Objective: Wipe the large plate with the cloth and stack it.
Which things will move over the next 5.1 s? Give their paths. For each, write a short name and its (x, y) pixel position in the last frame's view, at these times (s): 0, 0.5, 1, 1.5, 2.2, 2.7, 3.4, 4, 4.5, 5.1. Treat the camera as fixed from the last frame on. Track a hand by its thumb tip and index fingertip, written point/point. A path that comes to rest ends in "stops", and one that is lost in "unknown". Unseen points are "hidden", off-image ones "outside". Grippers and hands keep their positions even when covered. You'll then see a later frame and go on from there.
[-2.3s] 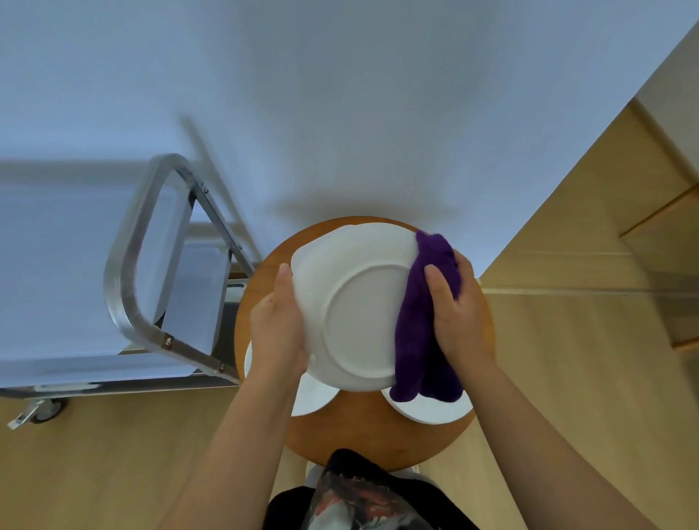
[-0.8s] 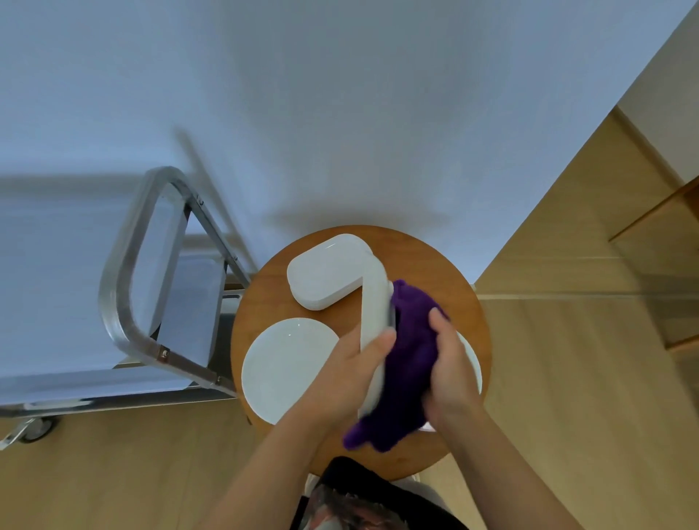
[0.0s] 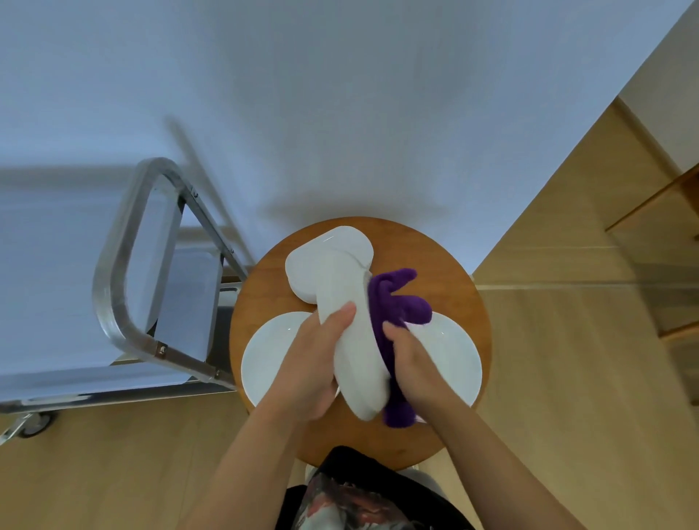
purple cloth: (391, 328) (387, 366) (384, 387) (366, 374) (345, 332) (368, 361) (401, 352) (496, 359) (496, 353) (425, 340)
large round white plate: (353, 333) (338, 321) (318, 358) (303, 365) (294, 357) (293, 361) (281, 361) stops
large round white plate: (442, 361) (442, 361) (442, 361) (442, 361) (442, 361) (442, 361) (442, 361) (442, 361) (425, 356) (421, 353)
left hand: (352, 303)/(366, 290) (351, 333)/(359, 332) (274, 333)/(246, 315) (255, 370)/(258, 367) (246, 344)/(252, 350) (247, 359)/(249, 367) (318, 366)/(307, 345) (384, 367)/(375, 374) (391, 342)/(396, 332) (364, 324)/(396, 331)
right hand: (382, 320)/(364, 319) (371, 311)/(363, 317) (361, 346)/(368, 334) (359, 334)/(365, 334) (342, 358)/(346, 349) (370, 349)/(375, 343) (427, 328)/(424, 337) (527, 329)/(519, 328) (519, 325)/(510, 322) (403, 373)/(394, 341)

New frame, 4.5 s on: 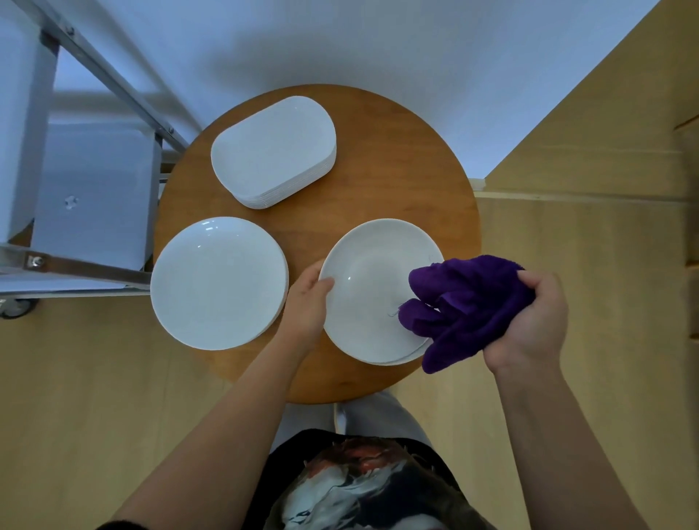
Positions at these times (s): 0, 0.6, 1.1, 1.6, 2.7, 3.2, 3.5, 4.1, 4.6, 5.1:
purple cloth: (465, 308) (363, 283) (305, 275) (335, 235) (295, 312) (245, 275) (241, 310) (301, 320) (301, 328) (368, 277)
large round white plate: (382, 290) (373, 288) (326, 301) (289, 276) (261, 269) (274, 268) (265, 266) (263, 279) (278, 266) (241, 265)
left hand: (336, 272)/(343, 259) (294, 248)/(340, 259) (238, 249)/(273, 250) (183, 251)/(232, 241) (153, 250)/(205, 240) (160, 247)/(215, 238) (153, 251)/(222, 257) (168, 219)/(224, 228) (179, 246)/(218, 245) (173, 252)/(212, 225)
right hand: (511, 270)/(495, 267) (322, 328)/(321, 280) (259, 324)/(246, 286) (277, 258)/(297, 210) (337, 239)/(308, 258) (206, 263)/(215, 223) (193, 310)/(191, 279) (291, 358)/(269, 322) (312, 278)/(327, 241) (378, 246)/(382, 232)

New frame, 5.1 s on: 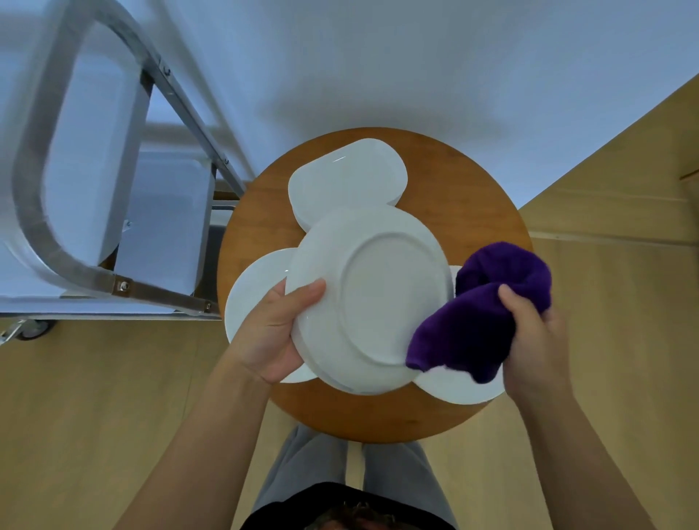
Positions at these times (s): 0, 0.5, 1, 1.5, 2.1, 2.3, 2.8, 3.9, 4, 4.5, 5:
purple cloth: (481, 315) (389, 286) (435, 326) (437, 343) (470, 331) (453, 333) (411, 341) (375, 287) (369, 285) (418, 313) (414, 391)
large round white plate: (369, 299) (361, 350) (362, 334) (379, 312) (396, 339) (378, 314) (373, 279) (323, 258) (315, 254) (357, 245) (354, 312)
left hand: (334, 286)/(345, 260) (383, 329)/(396, 312) (330, 327)/(352, 297) (349, 286)/(343, 252) (347, 288)/(352, 271) (333, 279)/(340, 254) (372, 280)/(357, 284) (330, 263)/(345, 259) (321, 260)/(338, 261) (392, 297)/(397, 282) (294, 293)/(272, 244)
right hand: (495, 285)/(493, 271) (347, 276)/(346, 219) (423, 274)/(422, 208) (437, 295)/(455, 263) (445, 296)/(441, 261) (447, 299)/(438, 272) (412, 318)/(413, 302) (341, 303)/(345, 262) (335, 310)/(342, 263) (452, 283)/(419, 270) (413, 332)/(406, 322)

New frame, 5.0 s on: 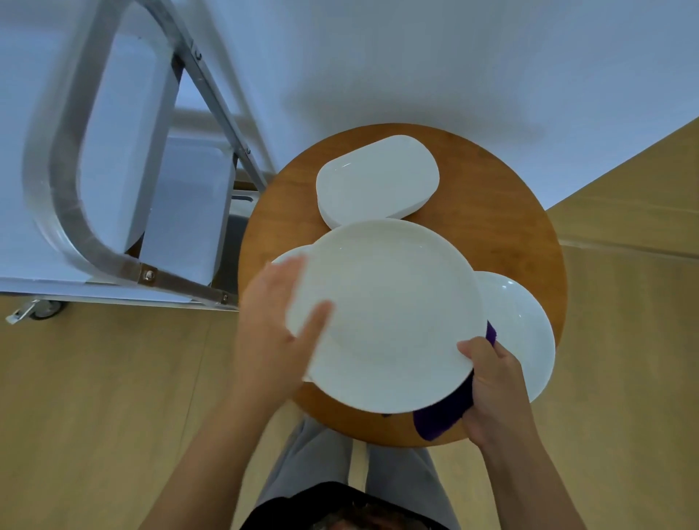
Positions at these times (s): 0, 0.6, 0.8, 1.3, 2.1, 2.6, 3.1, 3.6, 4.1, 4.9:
purple cloth: (450, 402) (426, 307) (379, 271) (349, 347) (391, 407) (391, 384) (492, 407) (566, 397) (587, 413) (537, 329)
large round white plate: (387, 316) (331, 307) (343, 334) (342, 288) (317, 307) (317, 312) (310, 311) stops
large round white plate: (516, 330) (516, 330) (516, 330) (516, 330) (516, 330) (516, 330) (516, 330) (532, 342) (549, 345) (571, 341)
left hand: (334, 295)/(311, 242) (248, 270)/(274, 282) (273, 270)/(294, 301) (278, 256)/(303, 278) (253, 281)/(273, 297) (252, 302)/(254, 304) (433, 336)/(417, 331) (424, 314)/(422, 316) (436, 298)/(445, 312) (441, 306)/(441, 298)
right hand: (448, 341)/(445, 331) (437, 280)/(423, 292) (344, 289)/(339, 267) (309, 336)/(310, 324) (385, 366)/(384, 378) (391, 338)/(385, 342) (496, 363)/(491, 358) (563, 353)/(566, 357) (608, 362)/(594, 361) (501, 281)/(541, 278)

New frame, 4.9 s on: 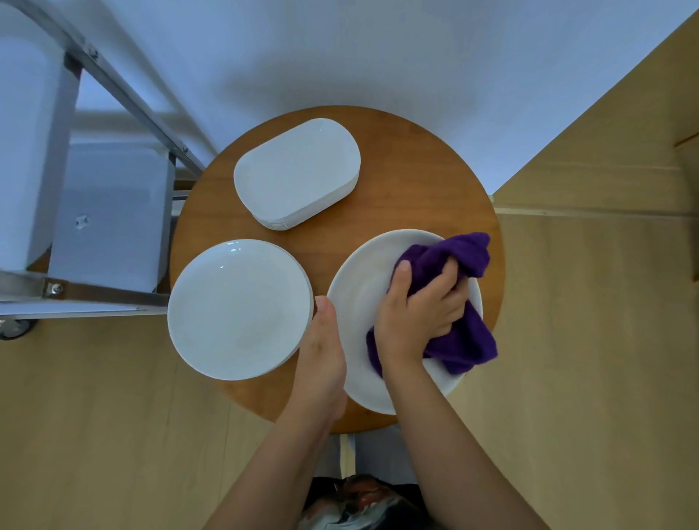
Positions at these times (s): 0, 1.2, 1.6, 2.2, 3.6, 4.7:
purple cloth: (446, 306) (381, 387) (451, 384) (362, 308) (398, 263) (428, 378)
large round white plate: (402, 321) (361, 319) (346, 310) (376, 372) (349, 284) (375, 277)
left hand: (324, 294)/(345, 284) (268, 292)/(301, 282) (242, 275)/(282, 275) (284, 269)/(320, 280) (264, 254)/(289, 247) (279, 258)/(288, 270)
right hand: (406, 261)/(450, 253) (355, 382)/(361, 399) (445, 358)/(437, 362) (315, 329)/(316, 272) (373, 258)/(380, 211) (406, 321)/(405, 268)

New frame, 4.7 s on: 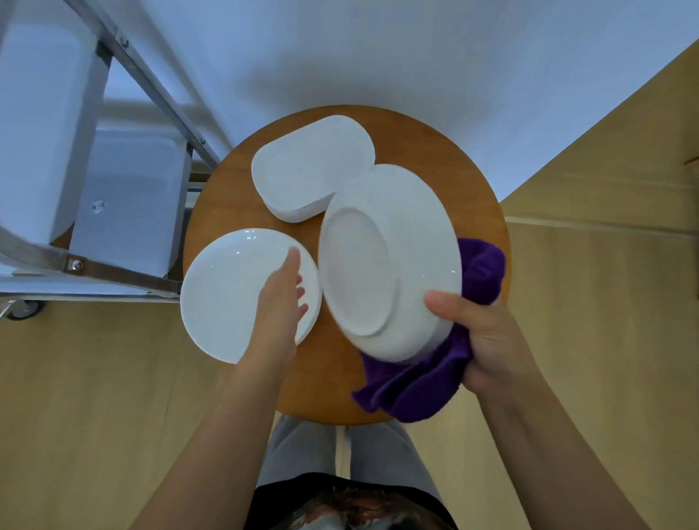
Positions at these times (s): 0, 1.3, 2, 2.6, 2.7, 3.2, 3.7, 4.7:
purple cloth: (437, 361) (363, 262) (424, 316) (405, 340) (354, 340) (383, 285) (283, 273) (347, 340)
large round white plate: (389, 264) (254, 303) (303, 213) (276, 220) (257, 190) (282, 258) (231, 251) (217, 230)
left hand: (295, 245)/(301, 260) (182, 327)/(228, 220) (113, 222)/(201, 126) (2, 130)/(224, 124) (47, 136)/(231, 118) (110, 285)/(236, 178) (134, 216)/(218, 180) (233, 268)/(239, 250)
right hand: (419, 305)/(418, 257) (297, 202)/(310, 84) (449, 193)/(465, 162) (432, 186)/(457, 124) (410, 208)/(441, 140) (438, 148)/(384, 159) (290, 196)/(232, 190) (377, 299)/(357, 307)

